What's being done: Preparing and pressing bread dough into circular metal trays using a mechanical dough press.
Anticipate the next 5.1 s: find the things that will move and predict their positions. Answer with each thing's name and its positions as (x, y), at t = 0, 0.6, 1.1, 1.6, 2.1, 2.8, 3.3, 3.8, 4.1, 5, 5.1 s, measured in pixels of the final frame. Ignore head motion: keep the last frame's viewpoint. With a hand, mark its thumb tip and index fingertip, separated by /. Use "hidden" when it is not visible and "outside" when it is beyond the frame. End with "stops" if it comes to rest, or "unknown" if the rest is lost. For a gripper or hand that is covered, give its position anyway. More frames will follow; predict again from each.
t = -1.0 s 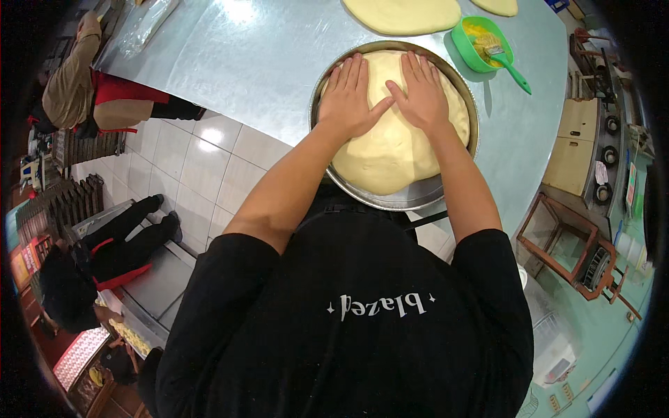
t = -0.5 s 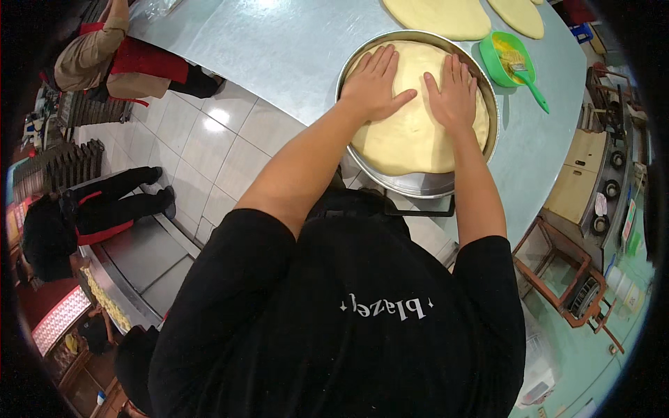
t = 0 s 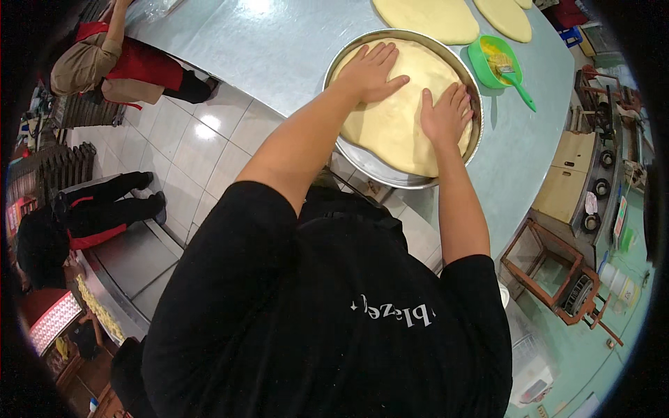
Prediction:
round metal tray of dough with black handle: (402, 109) (391, 120) (387, 118) (387, 114) (378, 118) (373, 111) (377, 107) (375, 109) stops
left hand: (406, 79)/(394, 47) (396, 90)/(382, 56) (382, 84)/(369, 52) (390, 92)/(373, 54) (402, 97)/(384, 66) (393, 108)/(389, 69) (392, 79)/(373, 50) (368, 86)/(330, 57) (355, 72)/(333, 51) (369, 94)/(348, 57) (391, 117)/(385, 75)
right hand: (426, 93)/(458, 87) (411, 153)/(433, 153) (376, 74)/(388, 46) (401, 75)/(421, 56) (402, 99)/(426, 81) (404, 113)/(426, 91) (409, 113)/(431, 93) (407, 117)/(429, 97) (407, 117)/(426, 106) (396, 71)/(409, 49) (421, 63)/(422, 48)

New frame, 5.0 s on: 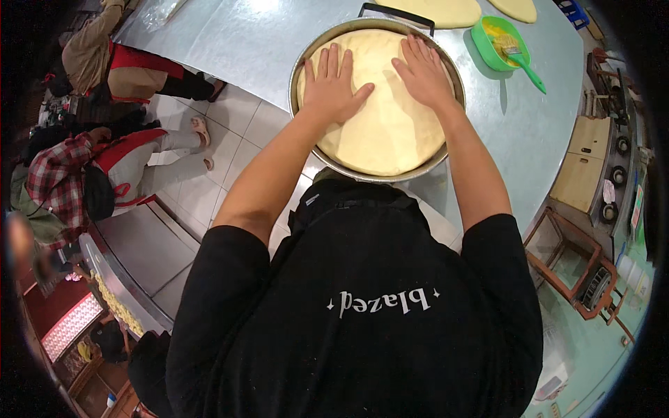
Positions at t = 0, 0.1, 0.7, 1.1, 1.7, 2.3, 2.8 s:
round metal tray of dough with black handle: (377, 100) (375, 100) (376, 102) (376, 105) (480, 179) (560, 282) (595, 267)
left hand: (371, 88)/(347, 52) (394, 109)/(385, 67) (371, 113)/(364, 85) (319, 139)/(316, 126) (425, 178)/(427, 163) (560, 262)/(565, 250) (602, 246)/(602, 242)
right hand: (396, 62)/(408, 39) (420, 53)/(420, 38) (447, 132)/(463, 115) (463, 76)/(462, 82) (508, 232)/(497, 233) (537, 320)/(536, 320) (572, 301)/(571, 301)

